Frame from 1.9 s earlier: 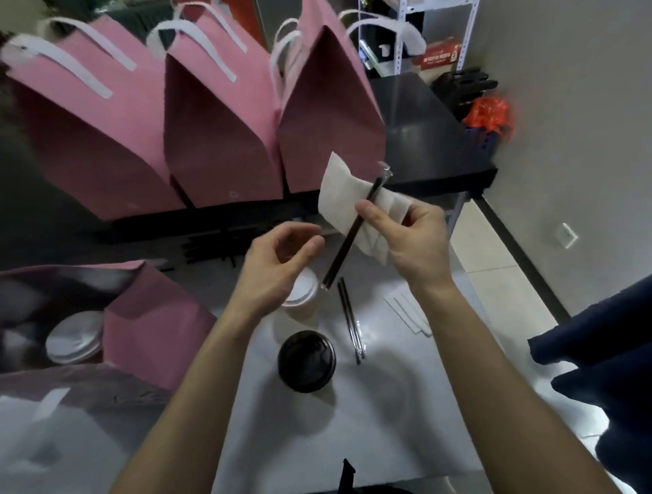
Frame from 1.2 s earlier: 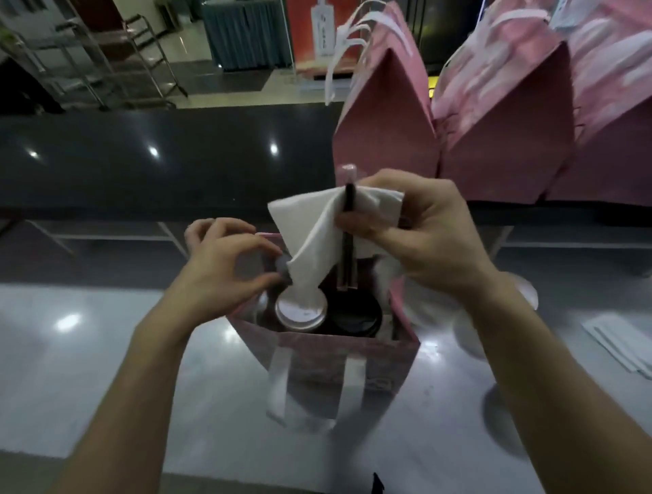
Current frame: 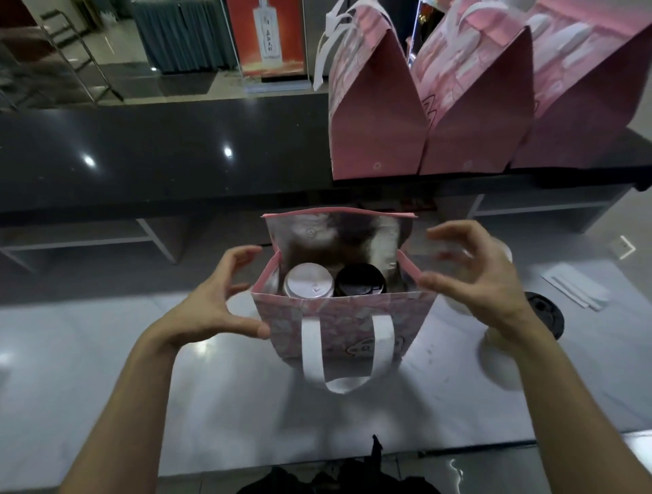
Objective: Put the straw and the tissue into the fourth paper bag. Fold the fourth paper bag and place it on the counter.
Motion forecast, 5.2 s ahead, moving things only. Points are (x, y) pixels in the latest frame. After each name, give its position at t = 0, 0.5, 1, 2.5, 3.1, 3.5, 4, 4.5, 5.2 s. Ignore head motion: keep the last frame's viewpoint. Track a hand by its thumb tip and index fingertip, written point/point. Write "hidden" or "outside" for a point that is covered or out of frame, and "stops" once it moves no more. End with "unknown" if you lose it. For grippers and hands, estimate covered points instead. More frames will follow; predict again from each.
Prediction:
pink bag with white handles: (343, 300) (339, 289) (341, 302) (341, 299) (340, 303) (339, 302) (331, 298) stops
left hand: (272, 333)/(265, 253) (285, 298)/(279, 259) (289, 279)/(280, 262) (273, 264)/(276, 256) (333, 266)/(325, 253) (330, 267)/(320, 256) (303, 260)/(291, 256) (276, 265)/(270, 257) (271, 371)/(260, 346)
right hand: (416, 277)/(429, 238) (397, 290)/(408, 209) (392, 277)/(391, 249) (393, 260)/(390, 258) (338, 273)/(346, 261) (345, 264)/(354, 268) (380, 266)/(387, 267) (391, 263)/(390, 264) (393, 363)/(403, 338)

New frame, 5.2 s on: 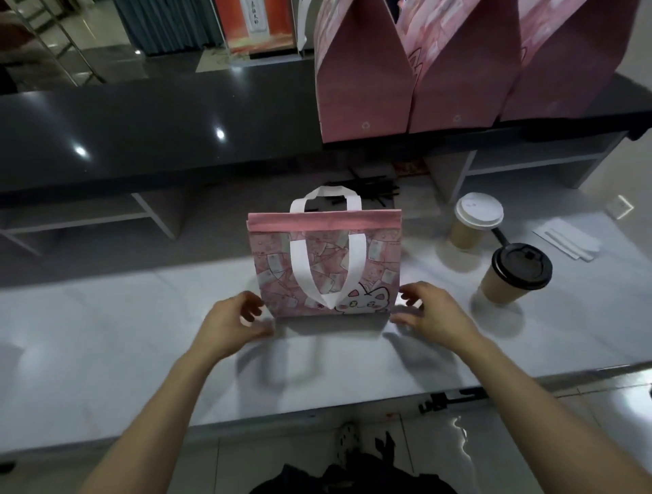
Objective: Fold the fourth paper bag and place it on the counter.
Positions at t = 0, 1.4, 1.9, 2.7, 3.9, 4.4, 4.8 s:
pink bag with white handles: (326, 263) (301, 265) (293, 273) (220, 140) (268, 71) (271, 74) (265, 75)
left hand: (274, 331)/(262, 310) (284, 340)/(253, 286) (297, 354)/(250, 289) (225, 243)/(141, 146) (268, 122)/(222, 57) (258, 138)/(216, 79) (193, 233)/(186, 210)
right hand: (390, 318)/(399, 296) (393, 333)/(383, 310) (321, 345)/(343, 274) (247, 233)/(291, 139) (325, 251)/(330, 231) (322, 254)/(326, 235) (281, 263)/(291, 239)

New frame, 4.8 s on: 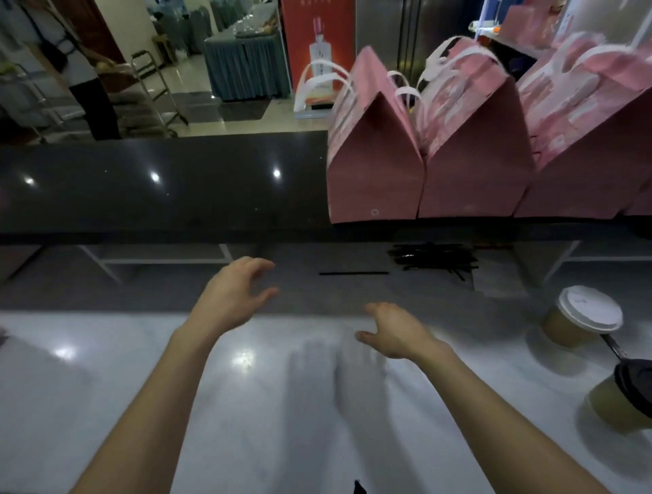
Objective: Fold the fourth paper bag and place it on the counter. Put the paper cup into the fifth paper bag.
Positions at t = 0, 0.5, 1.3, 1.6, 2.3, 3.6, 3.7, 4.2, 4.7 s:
pink bag with white handles: hidden outside outside outside outside (439, 350) (459, 335) (515, 328) (547, 336)
paper cup with white lid: (581, 317) (581, 317) (581, 317) (581, 317) (581, 317) (581, 317) (581, 317) (581, 317) (586, 298)
left hand: (278, 291)/(273, 266) (109, 388)/(107, 366) outside outside outside (351, 298)/(363, 281) (376, 285)/(384, 270) (444, 270)/(447, 258) (444, 305)/(455, 287)
right hand: (356, 331)/(365, 305) (193, 355)/(201, 325) outside outside outside (582, 358)/(582, 351) (596, 339)/(595, 336) (621, 300)/(608, 338) (569, 299)/(586, 280)

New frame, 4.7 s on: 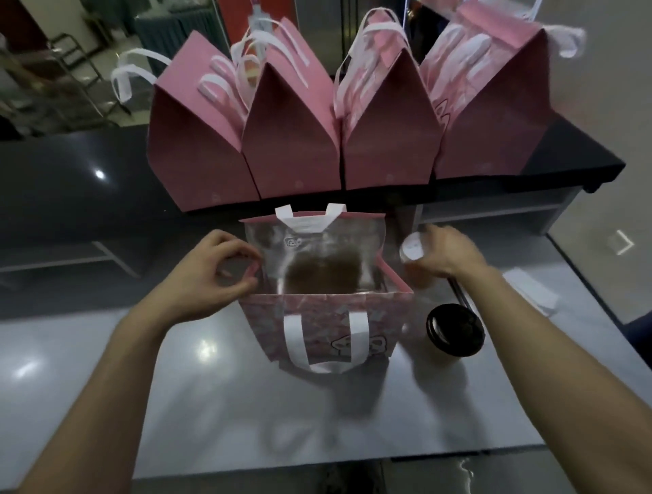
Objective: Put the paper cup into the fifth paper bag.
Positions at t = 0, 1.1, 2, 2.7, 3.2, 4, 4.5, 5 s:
pink bag with white handles: (326, 295) (296, 298) (310, 299) (308, 298) (293, 301) (308, 303) (310, 308) (320, 306)
paper cup with white lid: (416, 257) (300, 278) (413, 266) (409, 263) stops
brown cardboard cup tray: hidden (305, 310) (305, 310) (305, 310) (295, 323) (298, 303) (300, 314) (320, 309)
left hand: (257, 279)/(263, 263) (267, 329)/(268, 239) (296, 250)/(295, 239) (269, 321)/(267, 236) (274, 340)/(258, 235) (274, 336)/(261, 230) (278, 334)/(268, 230) (287, 329)/(278, 226)
right hand: (403, 259)/(425, 240) (308, 296)/(301, 248) (399, 277)/(420, 247) (297, 286)/(290, 281) (290, 331)/(280, 311) (332, 321)/(324, 297) (331, 320)/(340, 310) (415, 259)/(421, 234)

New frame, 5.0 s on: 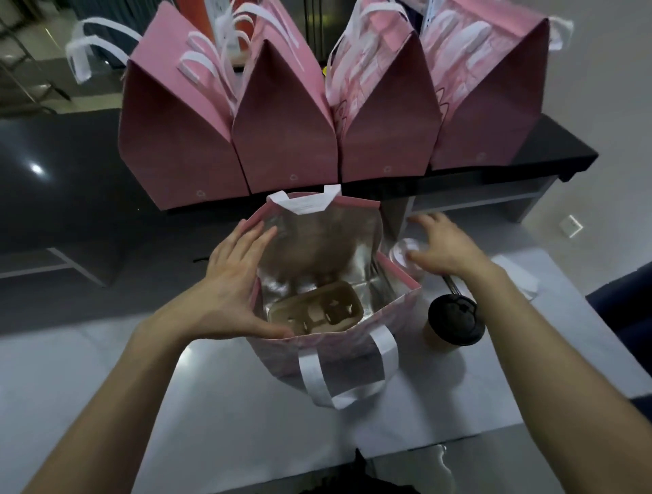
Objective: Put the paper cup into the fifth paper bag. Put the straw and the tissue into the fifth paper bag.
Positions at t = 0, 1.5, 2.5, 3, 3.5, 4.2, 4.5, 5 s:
paper cup with white lid: (407, 259) (286, 306) (292, 294) stops
paper cup with black lid: (453, 323) (453, 323) (457, 248) (343, 259) (338, 283) (339, 278) (363, 286) (363, 286)
wrapped black straws: (451, 286) (451, 286) (451, 286) (451, 286) (451, 286) (451, 286) (451, 286) (467, 288)
left hand: (296, 333)/(275, 222) (293, 335)/(269, 225) (345, 272)/(341, 265) (304, 325)/(283, 223) (310, 342)/(283, 221) (310, 291)/(307, 240) (397, 268)/(387, 250) (466, 268)/(457, 255)
right hand: (411, 251)/(414, 225) (292, 322)/(278, 283) (441, 252)/(468, 216) (321, 259)/(318, 217) (348, 300)/(317, 254) (336, 284)/(323, 251) (438, 220)/(428, 223) (451, 300)/(462, 299)

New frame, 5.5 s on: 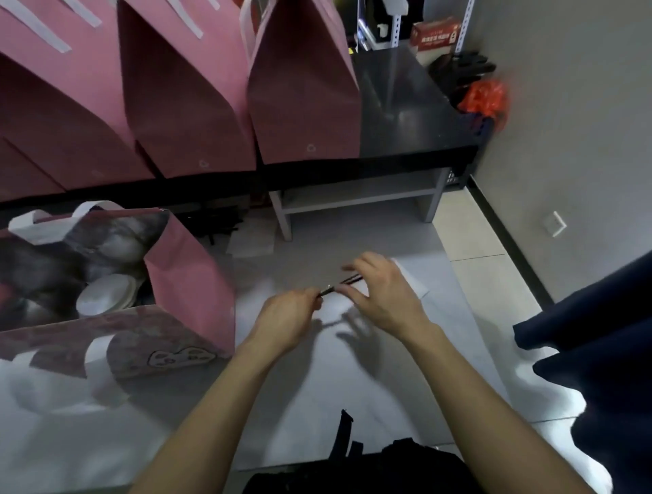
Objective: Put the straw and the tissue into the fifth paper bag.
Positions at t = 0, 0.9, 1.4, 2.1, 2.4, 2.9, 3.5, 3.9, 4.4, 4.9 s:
wrapped black straws: (331, 289) (329, 262) (302, 263) (284, 273) (277, 266) (306, 244) (285, 231) (323, 253) (329, 247) (302, 230)
white folded tissues: (413, 282) (362, 280) (374, 278) (364, 299) (376, 294) (375, 258) (337, 290) (353, 283) (344, 292) (334, 286)
left hand: (314, 304)/(313, 303) (349, 274)/(345, 279) (308, 281)/(305, 277) (296, 287)/(296, 286) (296, 282)/(294, 281) (318, 281)/(317, 274) (309, 249)/(291, 248) (332, 282)/(324, 282) (331, 286)/(322, 284) (317, 265)/(302, 260)
right hand: (341, 281)/(348, 272) (376, 287)/(376, 288) (383, 283)/(380, 289) (379, 303)/(376, 304) (392, 287)/(389, 293) (389, 261)/(392, 261) (354, 275)/(358, 267) (365, 259)/(366, 266) (361, 254)/(355, 263) (345, 278)/(346, 277)

